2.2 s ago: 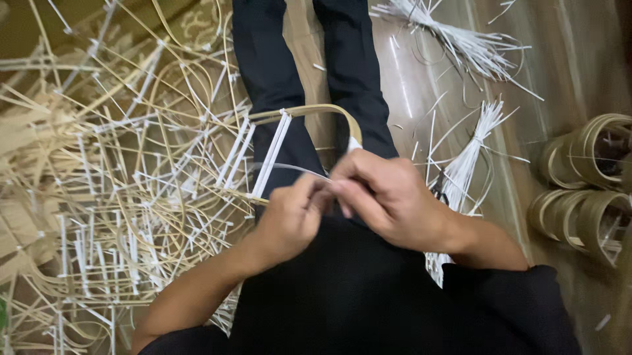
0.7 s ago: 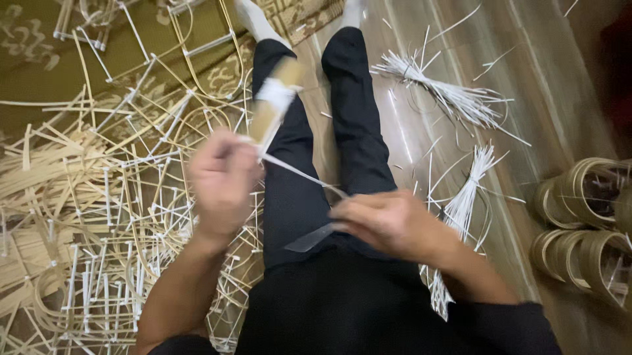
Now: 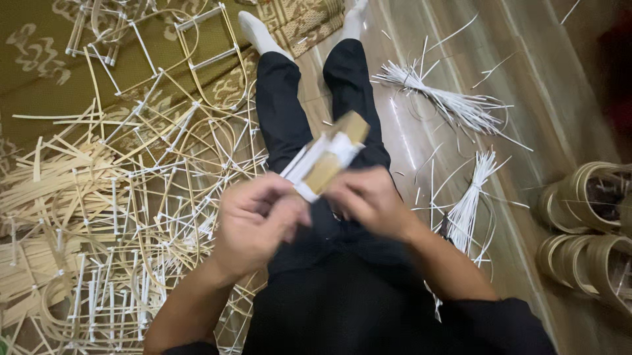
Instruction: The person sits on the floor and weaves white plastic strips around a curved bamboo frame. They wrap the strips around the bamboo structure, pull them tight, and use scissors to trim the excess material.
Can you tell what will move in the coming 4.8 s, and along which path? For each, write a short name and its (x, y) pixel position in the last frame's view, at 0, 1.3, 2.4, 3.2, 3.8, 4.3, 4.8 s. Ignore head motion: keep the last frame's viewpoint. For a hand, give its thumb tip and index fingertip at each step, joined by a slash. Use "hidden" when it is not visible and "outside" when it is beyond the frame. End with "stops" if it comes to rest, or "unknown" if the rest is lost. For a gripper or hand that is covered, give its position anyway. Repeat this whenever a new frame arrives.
curved bamboo frame: (326, 158) (251, 139) (341, 133) (364, 176) (325, 139) (237, 127) (289, 153)
white plastic strip: (306, 193) (326, 187) (351, 209) (320, 161) (322, 156) (274, 151) (276, 169)
left hand: (308, 204)/(311, 209) (316, 182)/(307, 185) (308, 172)/(303, 180) (328, 190)/(337, 200) (303, 167)/(313, 163) (303, 175)/(310, 179) (256, 163)/(263, 168)
right hand: (325, 190)/(322, 189) (346, 203)/(338, 199) (349, 199)/(346, 177) (306, 140)/(304, 133) (333, 216)/(326, 205) (285, 181)/(286, 171) (303, 194)/(302, 188)

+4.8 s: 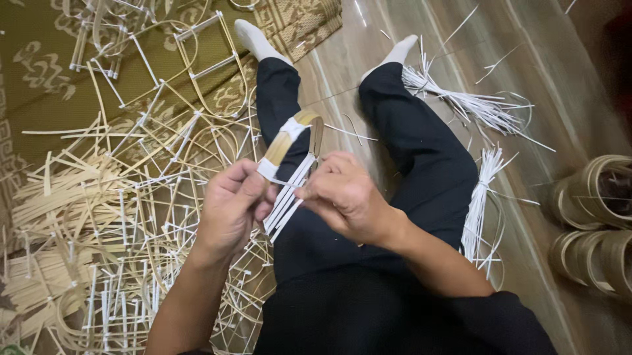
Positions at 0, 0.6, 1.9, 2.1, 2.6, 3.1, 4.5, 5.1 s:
curved bamboo frame: (289, 163) (267, 166) (265, 266) (265, 271) (266, 268) (261, 267) stops
white plastic strip: (276, 178) (243, 175) (311, 172) (326, 184) (321, 170) (311, 175) (312, 176) (315, 172)
left hand: (258, 173)/(265, 178) (240, 183)/(235, 175) (309, 175)/(310, 165) (311, 177)/(309, 169) (318, 187)/(313, 175) (307, 184)/(302, 184) (314, 184)/(312, 181) (314, 180)/(312, 173)
right hand: (303, 202)/(301, 196) (263, 186)/(258, 183) (315, 173)/(307, 169) (315, 171)/(308, 168) (320, 174)/(314, 170) (318, 174)/(312, 168) (319, 174)/(313, 167) (320, 174)/(312, 161)

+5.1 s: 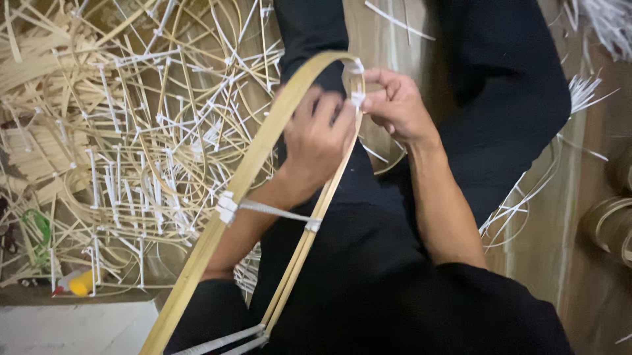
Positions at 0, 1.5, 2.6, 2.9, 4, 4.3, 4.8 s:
curved bamboo frame: (272, 212) (285, 215) (289, 216) (289, 216) (268, 207) (254, 202) (236, 198)
white plastic strip: (357, 100) (354, 103) (358, 106) (360, 111) (328, 95) (341, 84) (320, 83)
left hand: (353, 115)/(351, 105) (352, 89)/(346, 80) (354, 87)/(347, 80) (351, 89)/(345, 85) (304, 71)/(302, 65) (327, 80)/(326, 87) (299, 74)/(301, 72)
right hand: (362, 102)/(355, 79) (357, 105)/(351, 82) (358, 107)/(349, 86) (358, 107)/(350, 85) (327, 109)/(320, 82) (332, 101)/(337, 65) (325, 103)/(325, 70)

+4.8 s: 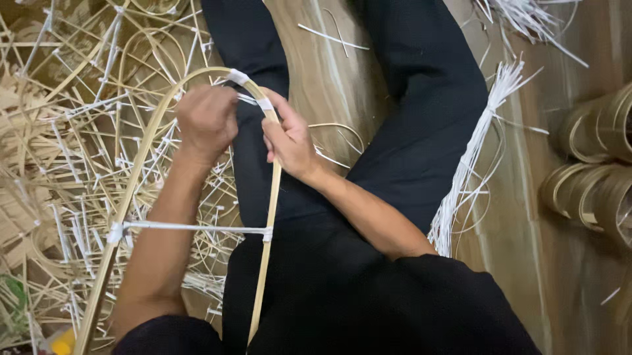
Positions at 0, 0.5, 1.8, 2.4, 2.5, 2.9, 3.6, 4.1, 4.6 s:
curved bamboo frame: (193, 227) (186, 218) (89, 151) (152, 98) (159, 98) (164, 104) (127, 130) (130, 136) (116, 217)
white plastic strip: (257, 102) (268, 94) (91, 153) (157, 94) (156, 107) (153, 148) (159, 182) (170, 189) hidden
black scissors: hidden (456, 178) (454, 167) (444, 165) (446, 177) (478, 146) (213, 215) (204, 216) (266, 173)
left hand: (235, 96)/(235, 94) (271, 145)/(285, 149) (110, 151)/(90, 121) (126, 119)/(124, 124) (132, 118)/(127, 123) (179, 134)/(162, 130) (177, 164)/(136, 154) (194, 171)/(145, 162) (80, 145)/(53, 132)
right hand: (265, 119)/(260, 88) (267, 113)/(265, 79) (447, 170)/(458, 166) (435, 177)/(451, 178) (443, 178)/(456, 179) (467, 168)/(477, 156) (208, 245)/(218, 238) (208, 230)/(241, 247) (253, 192)/(269, 139)

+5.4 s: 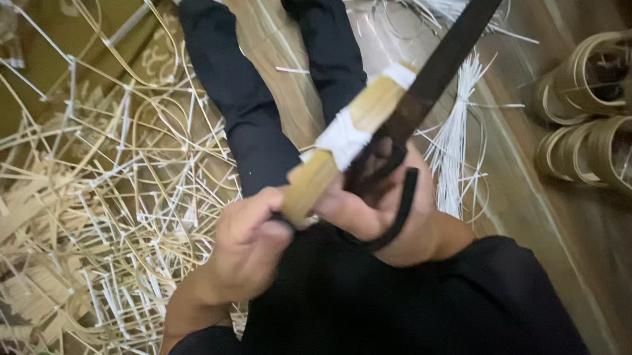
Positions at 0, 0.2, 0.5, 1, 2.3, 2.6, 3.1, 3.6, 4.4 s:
curved bamboo frame: (346, 143) (290, 111) (258, 122) (199, 108) (201, 137) (194, 142) (176, 147) (182, 137) (202, 155)
black scissors: (403, 123) (388, 125) (433, 120) (412, 175) (412, 185) stops
bundle of white strips: (439, 10) (439, 10) (439, 10) (439, 10) outside (348, 72) stops
left hand: (285, 209)/(297, 191) (231, 195)/(252, 188) (208, 176)/(229, 179) (108, 170)/(133, 152) (187, 167)/(196, 170) (179, 168)/(191, 171) (160, 173)/(174, 181) (160, 160)/(175, 169) (197, 199)/(204, 193)
right hand: (321, 208)/(324, 160) (329, 182)/(344, 148) (414, 133)/(429, 133) (412, 182)/(420, 183) (425, 40)/(432, 35) (403, 69)/(409, 61) (410, 83)/(415, 79) (431, 90)/(432, 90) (400, 151)/(395, 154)

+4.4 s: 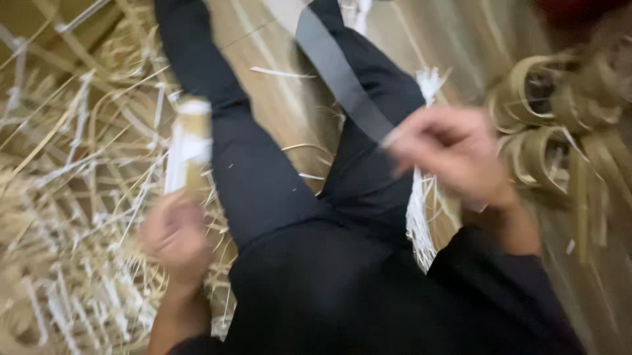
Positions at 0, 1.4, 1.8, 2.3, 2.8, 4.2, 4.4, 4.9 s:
curved bamboo frame: (190, 153) (107, 189) (101, 190) (185, 152) (201, 158) (218, 162) (219, 158) (305, 180)
white plastic strip: (341, 84) (268, 182) (285, 167) (236, 194) (229, 192) (230, 208) (222, 212) (223, 202)
left hand: (186, 201)/(192, 194) (72, 231)/(102, 245) (54, 235)/(87, 245) (186, 213)/(200, 206) (201, 211)/(204, 212) (202, 217)/(220, 221) (184, 223)/(207, 223) (227, 216)/(253, 231)
right hand: (402, 142)/(397, 145) (379, 145)/(372, 151) (404, 121)/(391, 110) (266, 196)/(258, 172) (249, 206)/(244, 195) (246, 202)/(256, 193) (246, 208)/(256, 200) (214, 195)/(213, 180)

